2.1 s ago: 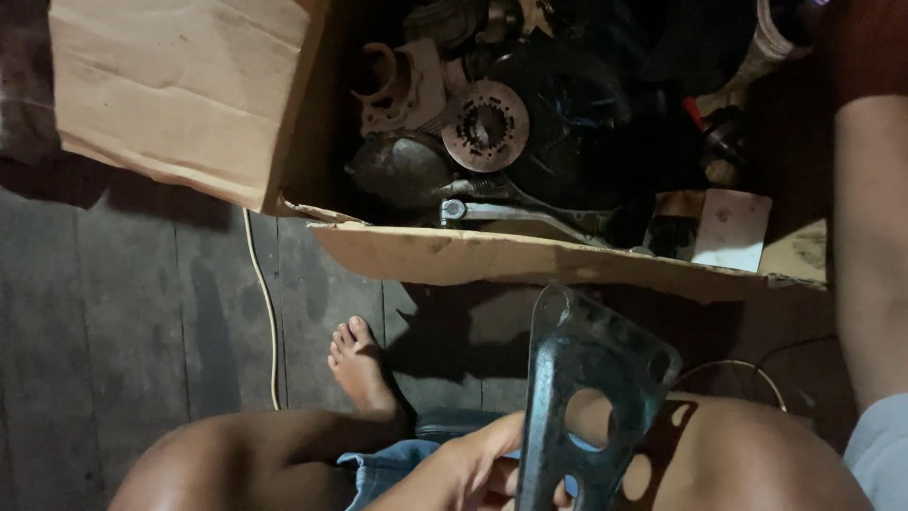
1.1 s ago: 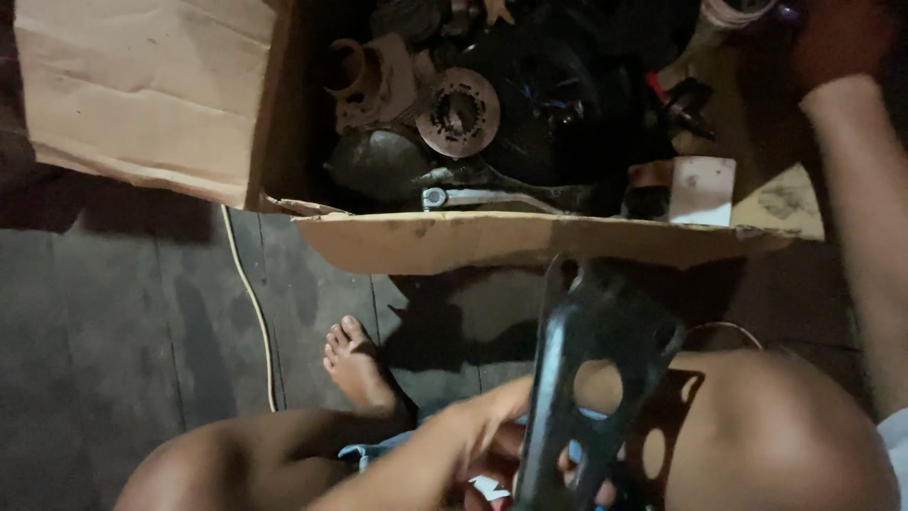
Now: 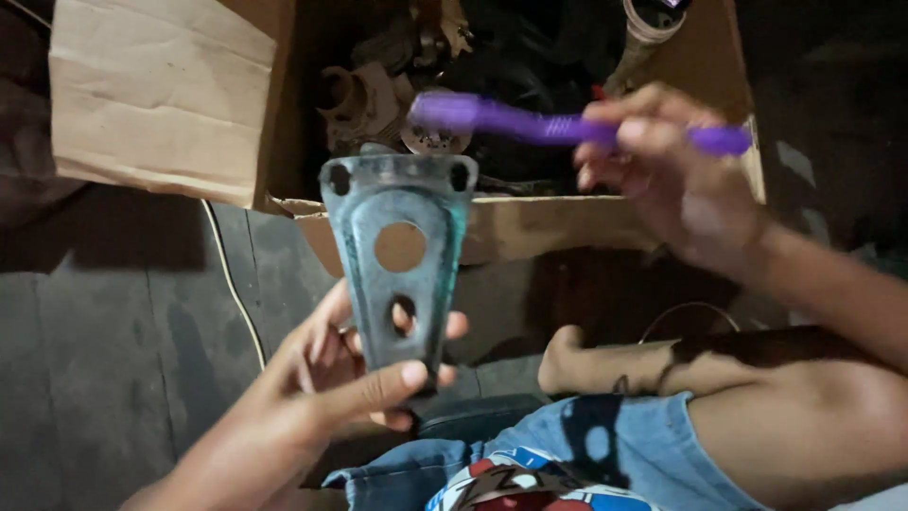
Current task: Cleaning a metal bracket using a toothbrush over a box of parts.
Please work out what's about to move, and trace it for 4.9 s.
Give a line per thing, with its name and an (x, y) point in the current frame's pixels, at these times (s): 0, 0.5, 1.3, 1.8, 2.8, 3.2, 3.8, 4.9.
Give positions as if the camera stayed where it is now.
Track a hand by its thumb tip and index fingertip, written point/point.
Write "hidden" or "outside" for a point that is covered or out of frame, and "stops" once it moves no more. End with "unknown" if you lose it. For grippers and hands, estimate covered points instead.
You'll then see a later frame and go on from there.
triangular metal bracket: (400, 264) (428, 277) (426, 297) (409, 255) (432, 255) (426, 245) (426, 239) (380, 242)
purple toothbrush: (575, 129) (519, 235) (536, 213) (523, 242) (526, 276) (538, 285) (542, 172) (547, 173)
left hand: (413, 382)/(424, 303) (439, 391)/(447, 301) (419, 428)/(435, 351) (414, 408)/(428, 296) (428, 411)/(450, 289) (425, 411)/(444, 293) (433, 419)/(446, 292) (407, 412)/(411, 277)
right hand: (634, 135)/(602, 120) (564, 233)/(541, 233) (586, 213)/(563, 207) (577, 237)/(552, 233) (575, 260)/(542, 259) (586, 266)/(549, 272) (605, 161)/(578, 155) (609, 157)/(574, 160)

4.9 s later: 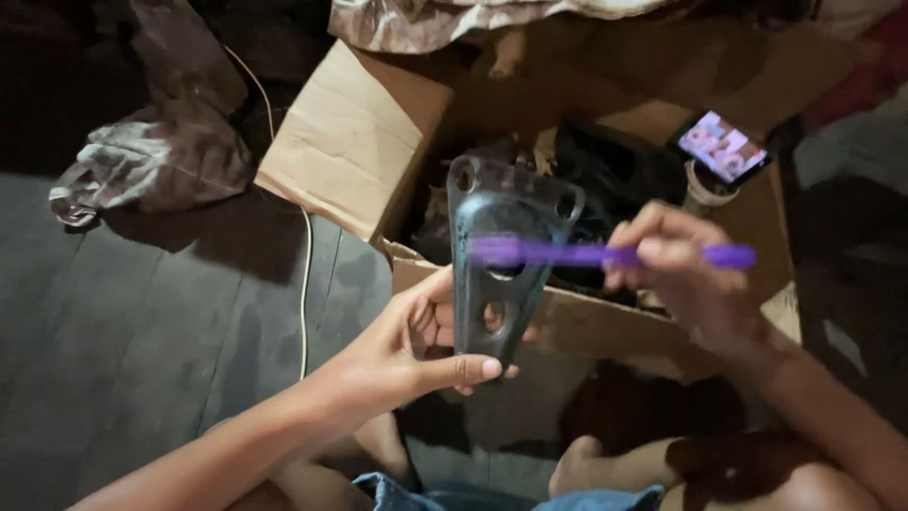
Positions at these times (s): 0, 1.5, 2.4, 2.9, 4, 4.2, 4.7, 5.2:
triangular metal bracket: (504, 258) (519, 247) (509, 243) (504, 249) (496, 239) (488, 238) (480, 238) (479, 234)
purple toothbrush: (610, 255) (642, 274) (667, 251) (624, 281) (628, 233) (594, 263) (608, 235) (624, 218)
left hand: (492, 375)/(512, 289) (508, 378)/(528, 283) (498, 371)/(518, 281) (497, 372)/(515, 291) (490, 360)/(507, 277) (484, 359)/(499, 278) (479, 354)/(492, 272) (479, 352)/(488, 278)
right hand: (657, 253)/(630, 251) (688, 274)/(663, 272) (709, 254)/(689, 253) (660, 275)/(647, 280) (663, 230)/(648, 233) (634, 252)/(614, 260) (646, 229)/(627, 229) (657, 214)/(648, 218)

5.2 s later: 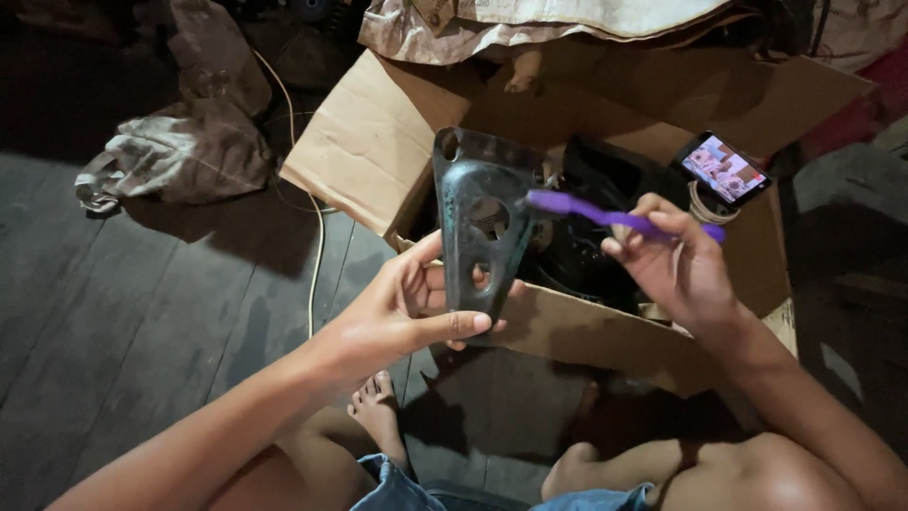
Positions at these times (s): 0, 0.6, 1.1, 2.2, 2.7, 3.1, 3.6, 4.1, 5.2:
triangular metal bracket: (488, 221) (479, 220) (478, 220) (480, 221) (514, 237) (515, 247) (524, 253) (521, 256) (499, 250)
purple toothbrush: (626, 220) (611, 222) (597, 228) (591, 262) (634, 245) (614, 260) (632, 239) (649, 224) (606, 268)
left hand: (483, 330)/(495, 263) (473, 320)/(491, 247) (473, 324)/(490, 252) (480, 323)/(490, 259) (498, 351)/(521, 275) (499, 356)/(510, 299) (503, 364)/(524, 298) (503, 369)/(530, 290) (485, 356)/(485, 308)
right hand: (658, 218)/(649, 220) (642, 223)/(627, 205) (633, 232)/(618, 222) (623, 271)/(602, 256) (660, 255)/(652, 246) (647, 261)/(632, 259) (664, 235)/(653, 233) (678, 216)/(666, 218) (634, 269)/(627, 264)

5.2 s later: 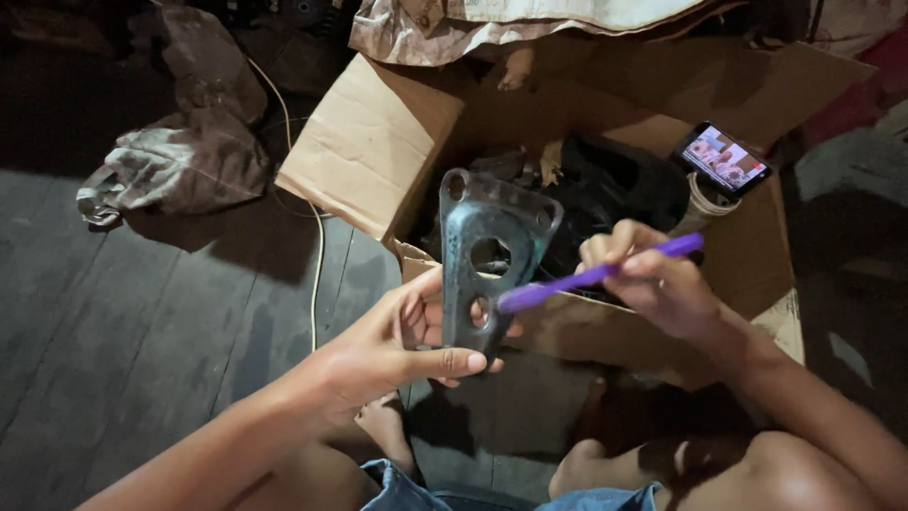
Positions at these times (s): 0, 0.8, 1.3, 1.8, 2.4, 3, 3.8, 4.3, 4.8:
triangular metal bracket: (490, 261) (518, 322) (504, 320) (502, 354) (513, 370) (510, 368) (515, 368) (519, 364) (518, 361)
purple toothbrush: (602, 273) (639, 237) (642, 269) (651, 272) (668, 267) (691, 263) (646, 259) (649, 259) (651, 281)
left hand: (477, 372)/(477, 321) (487, 444)/(530, 355) (490, 447)/(522, 349) (470, 477)/(523, 363) (476, 489)/(526, 390) (466, 492)/(519, 385) (468, 493)/(529, 388) (499, 489)/(540, 399) (489, 484)/(535, 394)
right hand: (631, 272)/(623, 268) (669, 232)/(656, 228) (673, 268)/(665, 266) (679, 271)/(669, 269) (694, 261)/(680, 266) (718, 244)/(707, 253) (669, 259)/(663, 253) (674, 261)/(669, 257) (678, 276)/(662, 276)

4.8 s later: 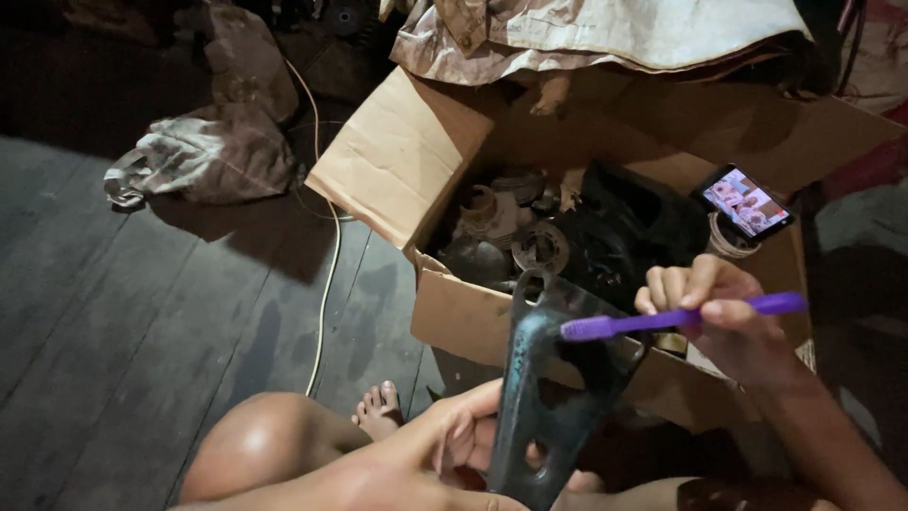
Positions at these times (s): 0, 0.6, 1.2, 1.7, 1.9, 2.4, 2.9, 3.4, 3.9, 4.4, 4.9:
triangular metal bracket: (559, 383) (555, 382) (547, 367) (547, 370) (549, 371) (543, 364) (543, 366) (546, 365) (546, 364) (543, 360) (541, 356)
purple toothbrush: (684, 317) (708, 330) (705, 328) (706, 322) (708, 314) (695, 371) (682, 394) (720, 351) (724, 309) (699, 341) (675, 373)
left hand: (530, 504)/(572, 417) outside/(566, 417) (513, 500)/(561, 388) (514, 504)/(557, 390) (517, 505)/(561, 392) (514, 503)/(556, 404) (514, 503)/(546, 404) (515, 503)/(559, 394) (518, 501)/(558, 398) (514, 493)/(553, 385) (511, 489)/(547, 384)
right hand: (711, 314)/(696, 312) (731, 312)/(716, 322) (729, 311)/(715, 321) (730, 307)/(715, 316) (730, 298)/(715, 308) (729, 361)/(704, 363) (709, 391)/(688, 392) (748, 342)/(728, 343) (750, 300)/(730, 306) (724, 328)/(708, 335) (702, 366)/(687, 369)

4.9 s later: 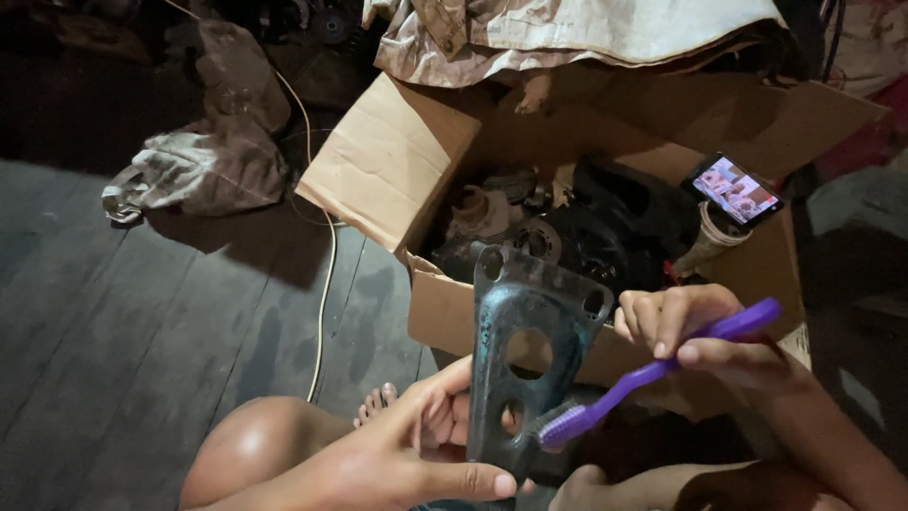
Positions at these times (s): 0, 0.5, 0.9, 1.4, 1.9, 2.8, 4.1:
triangular metal bracket: (526, 356) (526, 358) (529, 364) (536, 379) (550, 422) (557, 420) (532, 365)
purple toothbrush: (663, 368) (682, 329) (699, 298) (692, 293) (654, 313) (646, 403) (699, 297)
left hand: (498, 492)/(534, 384) (503, 492)/(537, 387) (505, 500)/(542, 393) outside/(545, 414) outside/(557, 447) outside/(559, 447) (508, 495)/(538, 401)
right hand: (689, 359)/(674, 363) (707, 316)/(693, 320) (723, 288)/(711, 289) (715, 287)/(703, 286) (669, 306)/(658, 309) (664, 398)/(649, 403) (725, 292)/(709, 291)

